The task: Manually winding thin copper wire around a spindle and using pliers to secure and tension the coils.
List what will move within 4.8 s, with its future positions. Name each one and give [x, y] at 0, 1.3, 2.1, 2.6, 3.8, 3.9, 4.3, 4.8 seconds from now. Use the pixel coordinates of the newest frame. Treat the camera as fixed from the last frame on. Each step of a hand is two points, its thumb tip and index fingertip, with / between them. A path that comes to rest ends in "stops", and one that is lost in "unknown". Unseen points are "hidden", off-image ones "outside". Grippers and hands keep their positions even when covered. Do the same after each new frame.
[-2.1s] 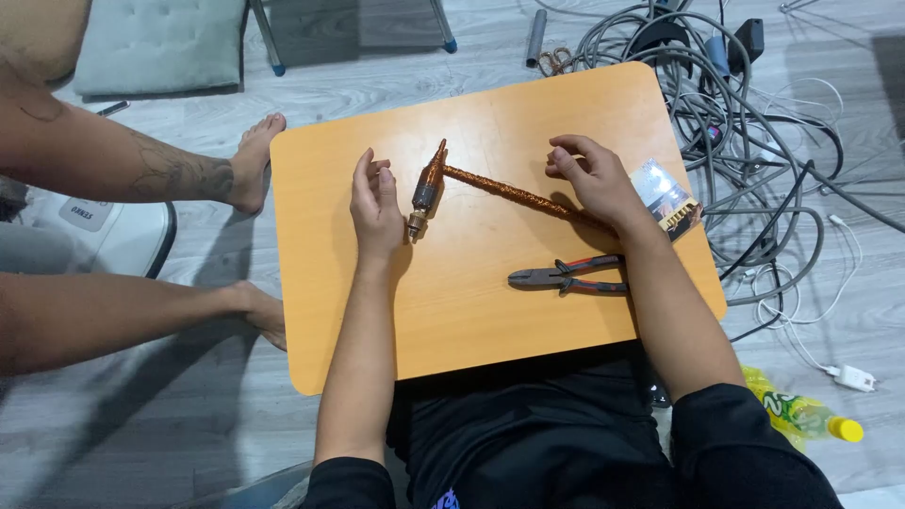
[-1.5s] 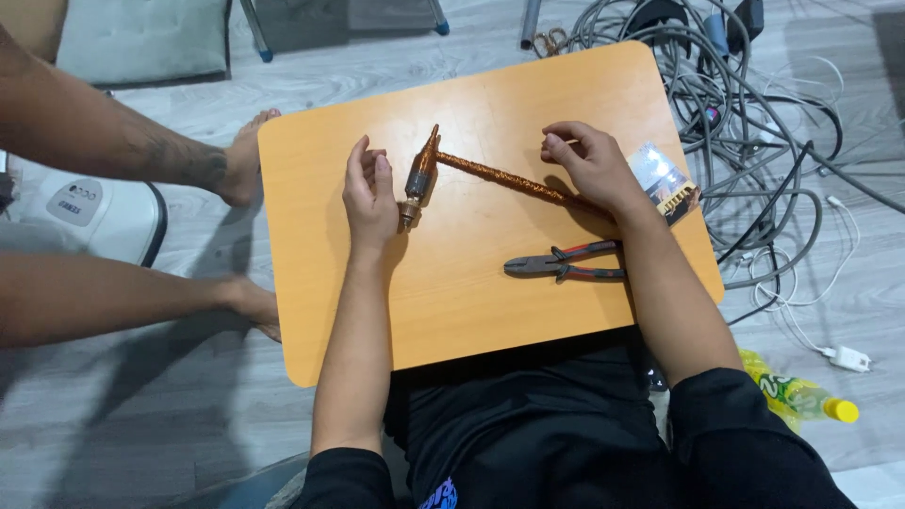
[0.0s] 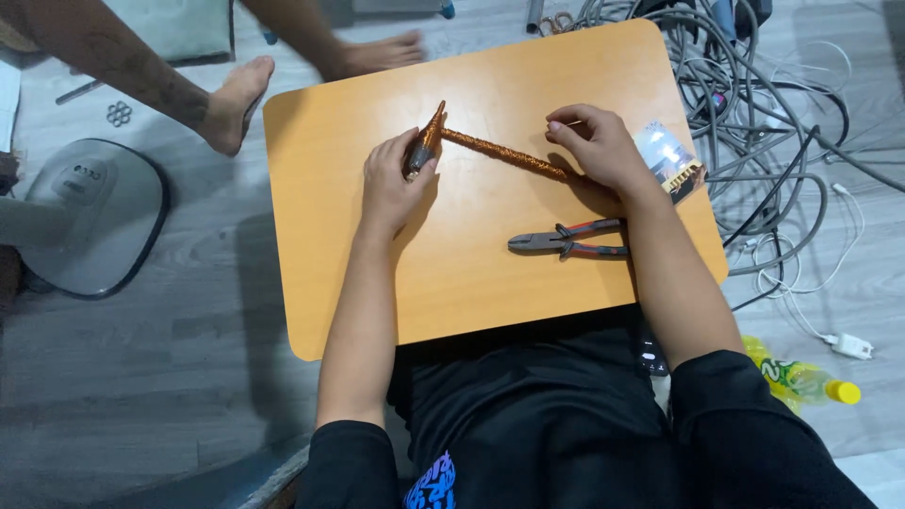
copper-wound spindle with dark grip: [423, 147] [429, 144] [408, 138] [406, 155] [403, 161] stops
long rod wrapped in copper wire: [532, 163] [532, 163] [523, 180] stops
left hand: [436, 164]/[418, 129] [436, 161]/[420, 130] [438, 152]/[408, 123] [403, 144]/[408, 143] [400, 171]/[408, 160] [398, 168]/[408, 157] [402, 170]/[407, 162] [395, 157]/[406, 166]
right hand: [551, 129]/[548, 121] [456, 165]/[455, 158] [451, 179]/[436, 150] [460, 177]/[450, 142] [476, 154]/[459, 145] stops

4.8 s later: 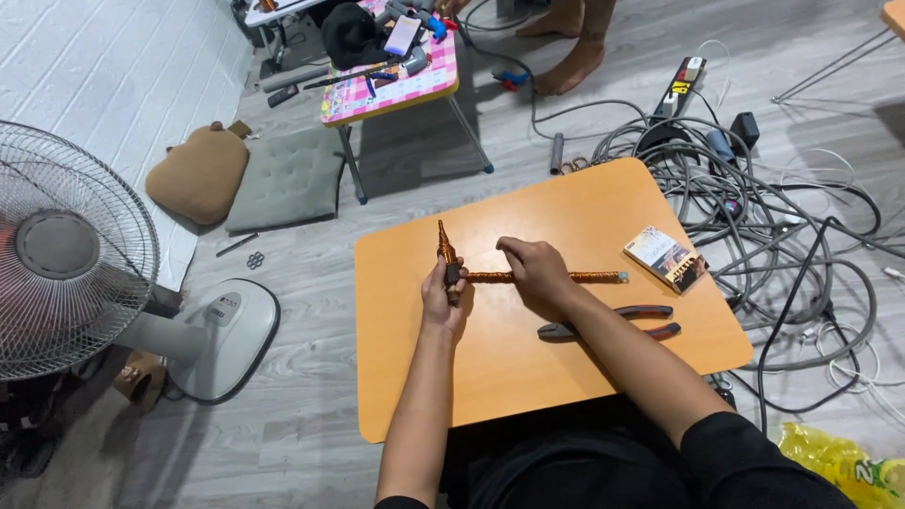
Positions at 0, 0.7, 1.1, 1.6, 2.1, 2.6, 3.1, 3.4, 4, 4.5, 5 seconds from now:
copper-wound spindle with dark grip: [450, 263] [437, 238] [438, 243] [441, 241] [436, 239] [441, 237] [442, 241] [442, 239] [444, 234] [446, 238] [451, 240]
left hand: [444, 258]/[454, 265] [424, 233]/[447, 222] [420, 237]/[444, 237] [429, 251]/[447, 232] [433, 244]/[440, 234] [428, 233]/[441, 236] [440, 235]/[447, 234] [431, 236]/[442, 243] [436, 232]/[445, 242] [441, 235]/[455, 231] [444, 249]/[451, 241]
right hand: [507, 249]/[494, 246] [503, 223]/[499, 230] [501, 233]/[494, 235] [504, 238]/[496, 236] [505, 243]/[492, 236] [502, 242]/[486, 233] stops

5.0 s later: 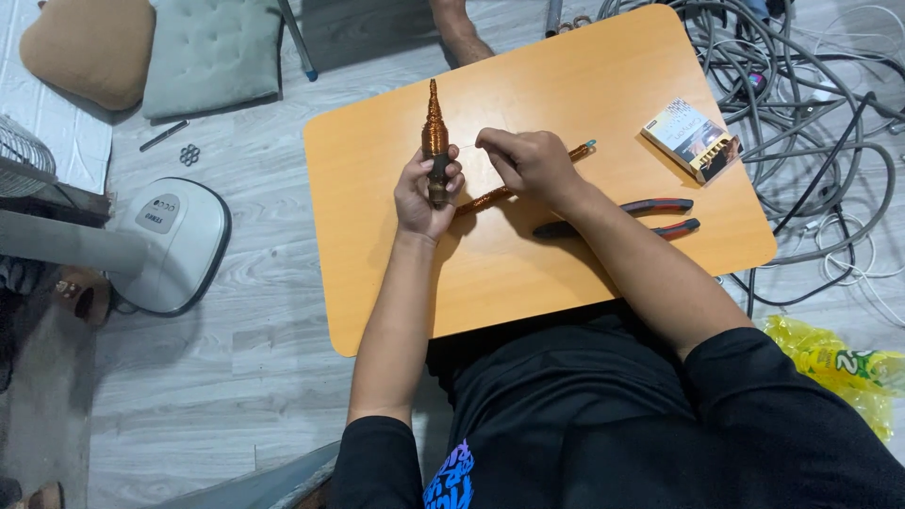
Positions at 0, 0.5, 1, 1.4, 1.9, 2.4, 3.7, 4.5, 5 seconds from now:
left hand: [428, 155]/[435, 146] [425, 147]/[430, 146] [414, 138]/[428, 141] [414, 141]/[437, 148] [420, 139]/[444, 143] [423, 146]/[433, 151] [427, 144]/[440, 138] [448, 151]/[452, 141] [455, 151]/[452, 142]

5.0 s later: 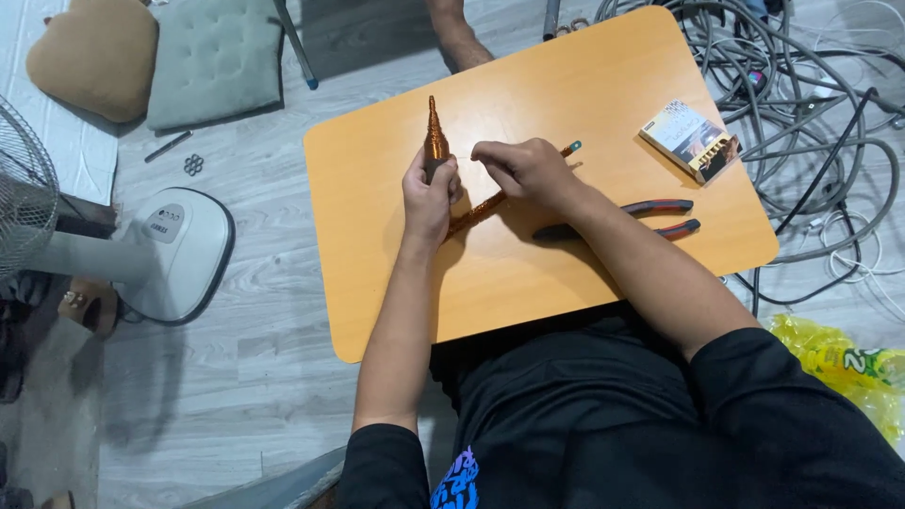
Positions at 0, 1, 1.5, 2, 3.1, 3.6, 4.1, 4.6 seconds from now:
left hand: [453, 161]/[450, 152] [449, 162]/[427, 141] [425, 158]/[428, 140] [420, 148]/[434, 146] [413, 146]/[433, 154] [430, 158]/[431, 151] [434, 150]/[439, 157] [435, 150]/[448, 143]

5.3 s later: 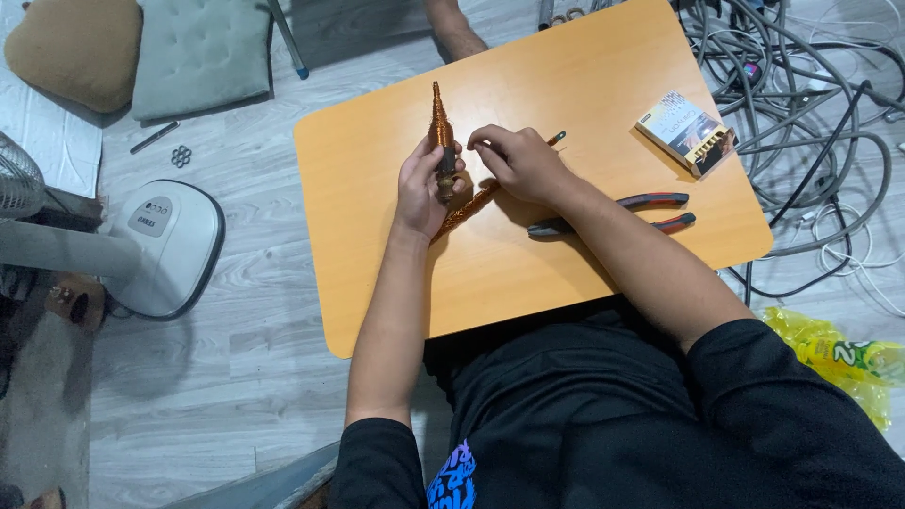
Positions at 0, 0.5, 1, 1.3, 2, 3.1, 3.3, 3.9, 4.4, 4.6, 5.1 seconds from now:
left hand: [437, 144]/[446, 129] [435, 146]/[443, 126] [422, 147]/[437, 122] [420, 151]/[434, 123] [423, 134]/[436, 137] [427, 149]/[432, 133] [424, 142]/[438, 138] [422, 139]/[434, 152] [415, 133]/[428, 150] [431, 143]/[428, 151] [430, 152]/[431, 149]
right hand: [482, 149]/[466, 144] [481, 150]/[467, 145] [482, 150]/[466, 144] [480, 151]/[466, 147] [479, 154]/[462, 152] [481, 157]/[461, 151] [478, 157]/[460, 151] [480, 158]/[462, 154] [477, 158]/[462, 155] [475, 156]/[464, 158] [473, 158]/[479, 169]

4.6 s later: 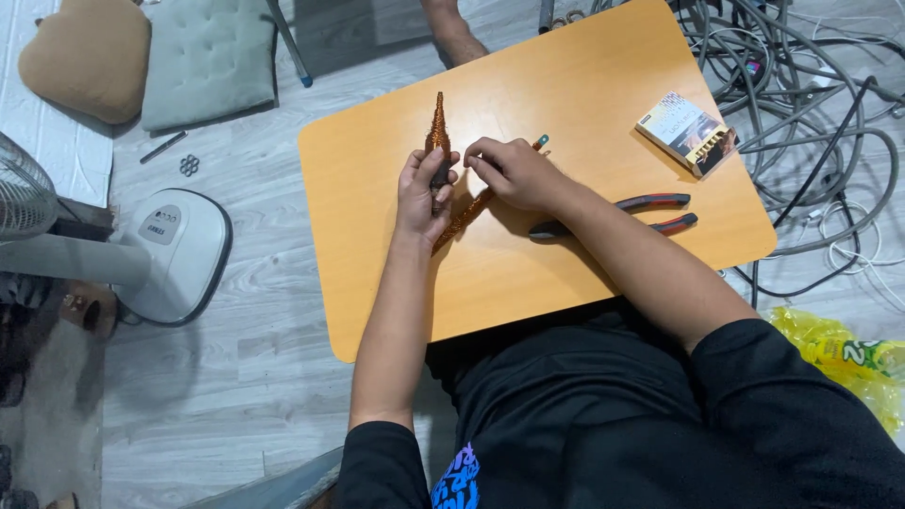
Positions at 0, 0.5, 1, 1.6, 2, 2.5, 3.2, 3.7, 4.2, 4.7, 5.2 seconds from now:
left hand: [432, 148]/[429, 157] [431, 158]/[432, 154] [426, 153]/[431, 153] [431, 145]/[434, 143] [430, 145]/[434, 133] [436, 158]/[444, 137] [443, 150]/[447, 146] [439, 148]/[448, 150] [432, 146]/[441, 136] [448, 159]/[437, 129] [450, 161]/[438, 127]
right hand: [476, 161]/[465, 163] [473, 163]/[479, 174] [470, 162]/[476, 177] [465, 162]/[472, 178] [467, 161]/[475, 176] [466, 159]/[476, 177] [465, 159]/[469, 173] stops

